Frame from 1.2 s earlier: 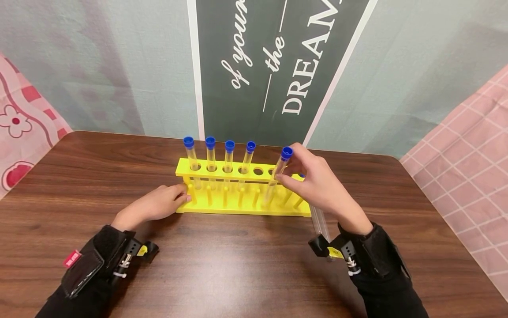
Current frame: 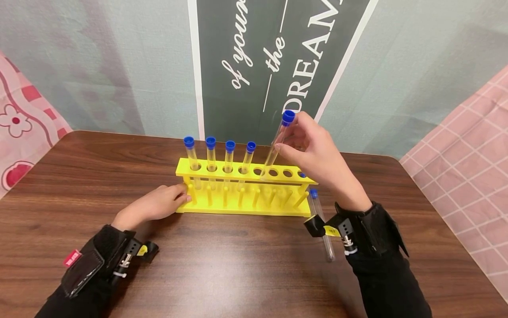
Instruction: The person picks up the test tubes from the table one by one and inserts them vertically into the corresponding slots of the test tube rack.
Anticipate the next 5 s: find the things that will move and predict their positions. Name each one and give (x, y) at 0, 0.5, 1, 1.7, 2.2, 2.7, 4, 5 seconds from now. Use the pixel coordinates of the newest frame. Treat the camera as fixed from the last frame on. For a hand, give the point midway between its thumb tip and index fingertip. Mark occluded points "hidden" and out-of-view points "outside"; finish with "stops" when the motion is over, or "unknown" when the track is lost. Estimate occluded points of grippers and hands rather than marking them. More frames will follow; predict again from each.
clear test tube with blue cap: (275, 145) (273, 142) (270, 146) (265, 157) (262, 163) (261, 165) stops
right hand: (285, 140) (282, 135) (278, 139) (273, 150) (271, 158) (270, 160) (270, 164) (275, 169)

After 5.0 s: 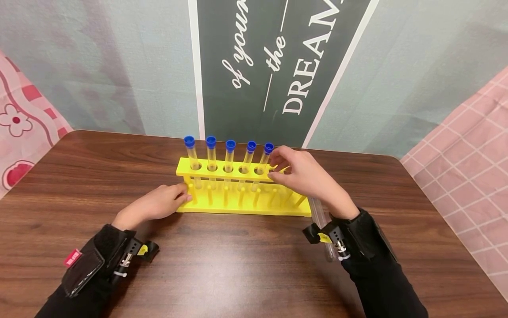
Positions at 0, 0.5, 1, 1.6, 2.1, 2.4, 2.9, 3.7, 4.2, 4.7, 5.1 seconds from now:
right hand: (275, 169) (287, 177) (304, 186) (321, 187) (329, 191) (331, 192) (329, 195) (325, 202) (325, 207) stops

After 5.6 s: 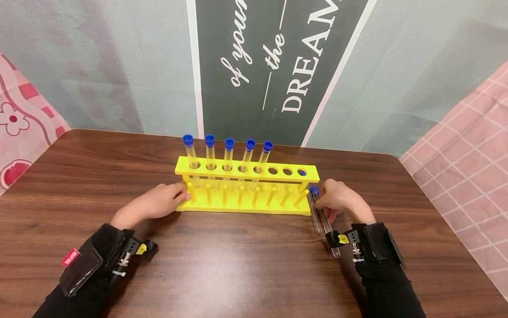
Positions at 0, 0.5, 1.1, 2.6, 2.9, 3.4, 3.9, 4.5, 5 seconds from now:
clear test tube with blue cap: (326, 223) (326, 222) (326, 221) (333, 213) (333, 210) (329, 209) (323, 206) (313, 203) (306, 202)
right hand: (326, 207) (326, 206) (326, 204) (335, 194) (335, 192) (331, 191) (327, 189) (319, 191) (314, 193)

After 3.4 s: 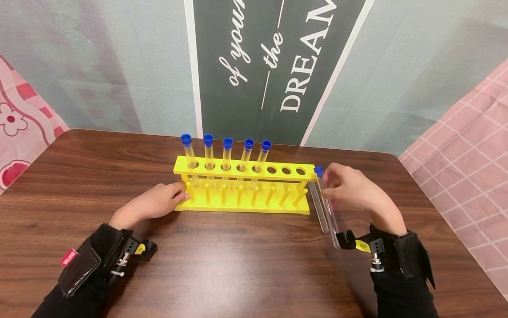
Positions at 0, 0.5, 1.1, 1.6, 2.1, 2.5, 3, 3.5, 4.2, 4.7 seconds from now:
clear test tube with blue cap: (328, 208) (322, 205) (311, 202) (304, 201) (300, 197) (298, 196) (293, 197) (291, 197) (290, 193) (290, 189)
right hand: (330, 190) (326, 189) (317, 190) (313, 192) (311, 192) (309, 193) (304, 194) (300, 193) (300, 189) (299, 183)

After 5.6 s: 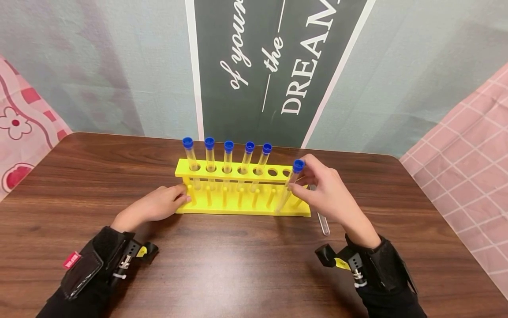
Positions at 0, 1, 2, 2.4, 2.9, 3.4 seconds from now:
clear test tube with blue cap: (289, 186) (288, 179) (291, 164) (290, 157) (290, 147) (290, 142)
right hand: (298, 181) (298, 170) (301, 154) (300, 147) (302, 137) (301, 131)

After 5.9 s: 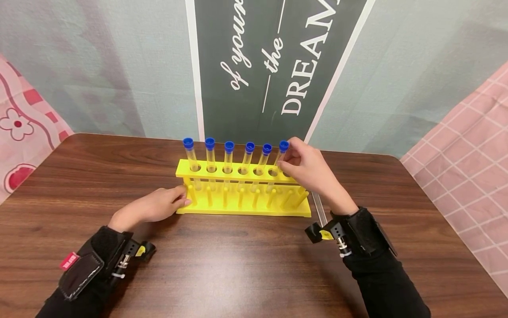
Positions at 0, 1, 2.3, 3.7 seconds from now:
right hand: (286, 160) (286, 162) (300, 172) (328, 178)

